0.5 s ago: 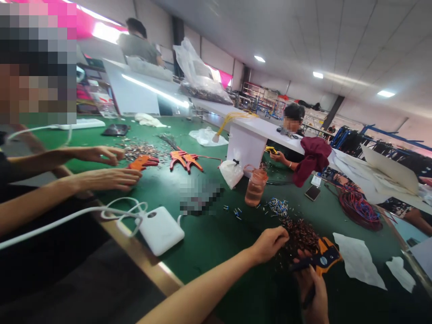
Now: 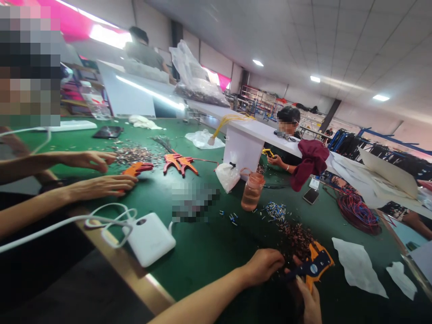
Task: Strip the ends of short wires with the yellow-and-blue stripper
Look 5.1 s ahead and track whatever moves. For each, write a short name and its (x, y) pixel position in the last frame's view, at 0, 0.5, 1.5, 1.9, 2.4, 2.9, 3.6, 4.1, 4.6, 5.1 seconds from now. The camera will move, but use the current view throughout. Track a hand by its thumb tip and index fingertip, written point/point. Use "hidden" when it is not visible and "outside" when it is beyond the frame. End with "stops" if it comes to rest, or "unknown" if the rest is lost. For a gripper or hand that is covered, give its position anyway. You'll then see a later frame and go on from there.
yellow-and-blue wire stripper: (313, 268) (304, 268) (310, 268) (308, 269) (309, 268) (310, 270) (296, 274) (294, 277) (296, 276) (303, 272)
short black wire: hidden hidden hidden (265, 247) (261, 239) (258, 238) (256, 234) stops
left hand: (281, 264)/(283, 268) (278, 264)/(281, 267) (290, 268)/(284, 281) (289, 258)/(284, 262) (283, 246)/(278, 246) (282, 246)/(278, 245) (279, 237)/(273, 238) (280, 239)/(275, 241) (281, 241)/(276, 244) (278, 237)/(273, 239)
right hand: (297, 277)/(294, 272) (291, 278)/(288, 273) (293, 281)/(291, 275) (290, 281)/(287, 272) (295, 275)/(294, 266) (291, 281)/(289, 274) (287, 295)/(276, 284) (283, 299)/(272, 289) (284, 293)/(278, 300) (291, 285)/(284, 288)

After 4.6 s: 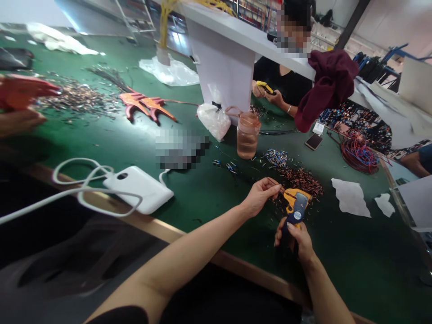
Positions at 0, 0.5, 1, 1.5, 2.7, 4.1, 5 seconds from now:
yellow-and-blue wire stripper: (297, 212) (304, 209) (297, 211) (295, 212) (307, 209) (302, 210) (299, 211)
left hand: (284, 186)/(278, 188) (280, 183)/(275, 184) (280, 183)/(275, 184) (282, 186)/(277, 187) (282, 184)/(276, 185) (295, 205)/(290, 204) (281, 183)/(277, 185)
right hand: (286, 225)/(281, 228) (293, 219)/(286, 220) (288, 225)/(279, 220) (287, 225)/(277, 222) (296, 216)/(289, 213) (289, 216)/(283, 228) (293, 223)/(282, 223)

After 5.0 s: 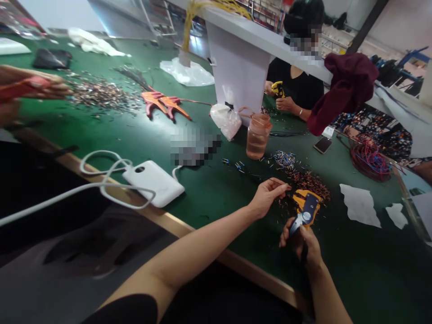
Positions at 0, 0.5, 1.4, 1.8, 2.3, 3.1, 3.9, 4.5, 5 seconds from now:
left hand: (289, 186)/(285, 187) (293, 190)/(288, 191) (290, 187)/(284, 188) (291, 188)/(284, 189) (291, 189)/(285, 189) (291, 189)/(285, 189) (292, 191)/(286, 191) (290, 189)/(284, 189) (295, 197)/(290, 197)

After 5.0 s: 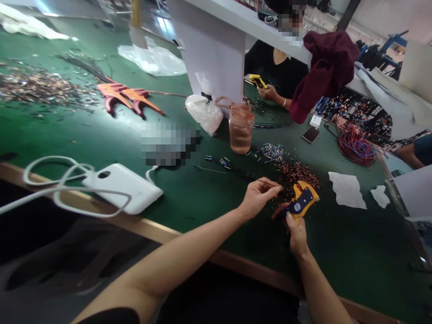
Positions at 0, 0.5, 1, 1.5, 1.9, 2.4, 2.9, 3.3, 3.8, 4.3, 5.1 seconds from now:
yellow-and-blue wire stripper: (299, 203) (298, 203) (300, 206) (308, 203) (309, 201) (312, 202) (310, 201) (308, 200) (308, 199) (308, 201) (292, 208)
short black wire: (240, 178) (238, 183) (244, 187) (238, 183) (234, 184) (237, 180) (236, 179) stops
left hand: (283, 189)/(279, 189) (286, 198)/(286, 198) (289, 202)/(287, 205) (286, 194)/(283, 195) (287, 193)/(282, 193) (286, 194)/(281, 193) (284, 192)/(279, 190) (281, 188)/(276, 186) (280, 187)/(275, 185) (280, 186)/(275, 186) (278, 183)/(276, 186)
right hand: (285, 212)/(278, 212) (284, 211)/(279, 207) (287, 211)/(282, 222) (298, 207)/(288, 209) (302, 206)/(293, 206) (306, 205)/(299, 202) (303, 205)/(296, 202) (298, 205)/(292, 201) (297, 205)/(292, 200) (291, 209)/(288, 200) (288, 223)/(273, 215)

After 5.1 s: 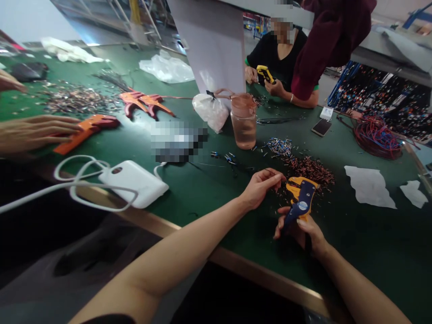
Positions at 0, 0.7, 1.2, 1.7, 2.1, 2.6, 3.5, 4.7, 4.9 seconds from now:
yellow-and-blue wire stripper: (302, 203) (301, 204) (302, 206) (305, 203) (308, 201) (308, 202) (304, 201) (298, 217) (299, 217)
short black wire: (239, 168) (239, 169) (241, 169) (241, 170) (239, 166) (243, 173) (246, 177) (241, 172) (242, 171)
left hand: (284, 175)/(283, 179) (285, 178)/(283, 181) (286, 179)/(282, 182) (287, 178)/(283, 181) (281, 171)/(277, 174) (292, 188)/(288, 192) (295, 194)/(291, 197) (291, 185)/(286, 189) (289, 184)/(284, 189)
right hand: (298, 221)/(280, 212) (295, 222)/(279, 215) (292, 222)/(283, 225) (297, 216)/(286, 217) (297, 213)/(288, 208) (290, 213)/(284, 212) (290, 209)/(283, 219) (282, 226)/(278, 217) (280, 228)/(275, 219)

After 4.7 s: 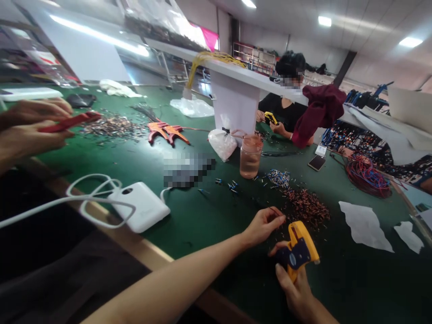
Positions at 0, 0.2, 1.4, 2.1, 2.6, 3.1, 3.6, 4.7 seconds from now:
yellow-and-blue wire stripper: (295, 255) (296, 254) (304, 237) (304, 244) (302, 245) (302, 241) (309, 228) (296, 231)
left hand: (288, 218)/(283, 222) (287, 217)/(282, 221) (283, 216)/(281, 221) (290, 221)/(286, 228) (292, 223)/(285, 229) (291, 221)/(286, 228) (292, 225)/(286, 228) (277, 198)/(276, 205)
right hand: (278, 265)/(274, 253) (275, 267)/(271, 256) (288, 251)/(281, 244) (284, 251)/(281, 240) (280, 252)/(277, 241) (283, 247)/(279, 237) (291, 235)/(286, 229) (286, 249)/(275, 237)

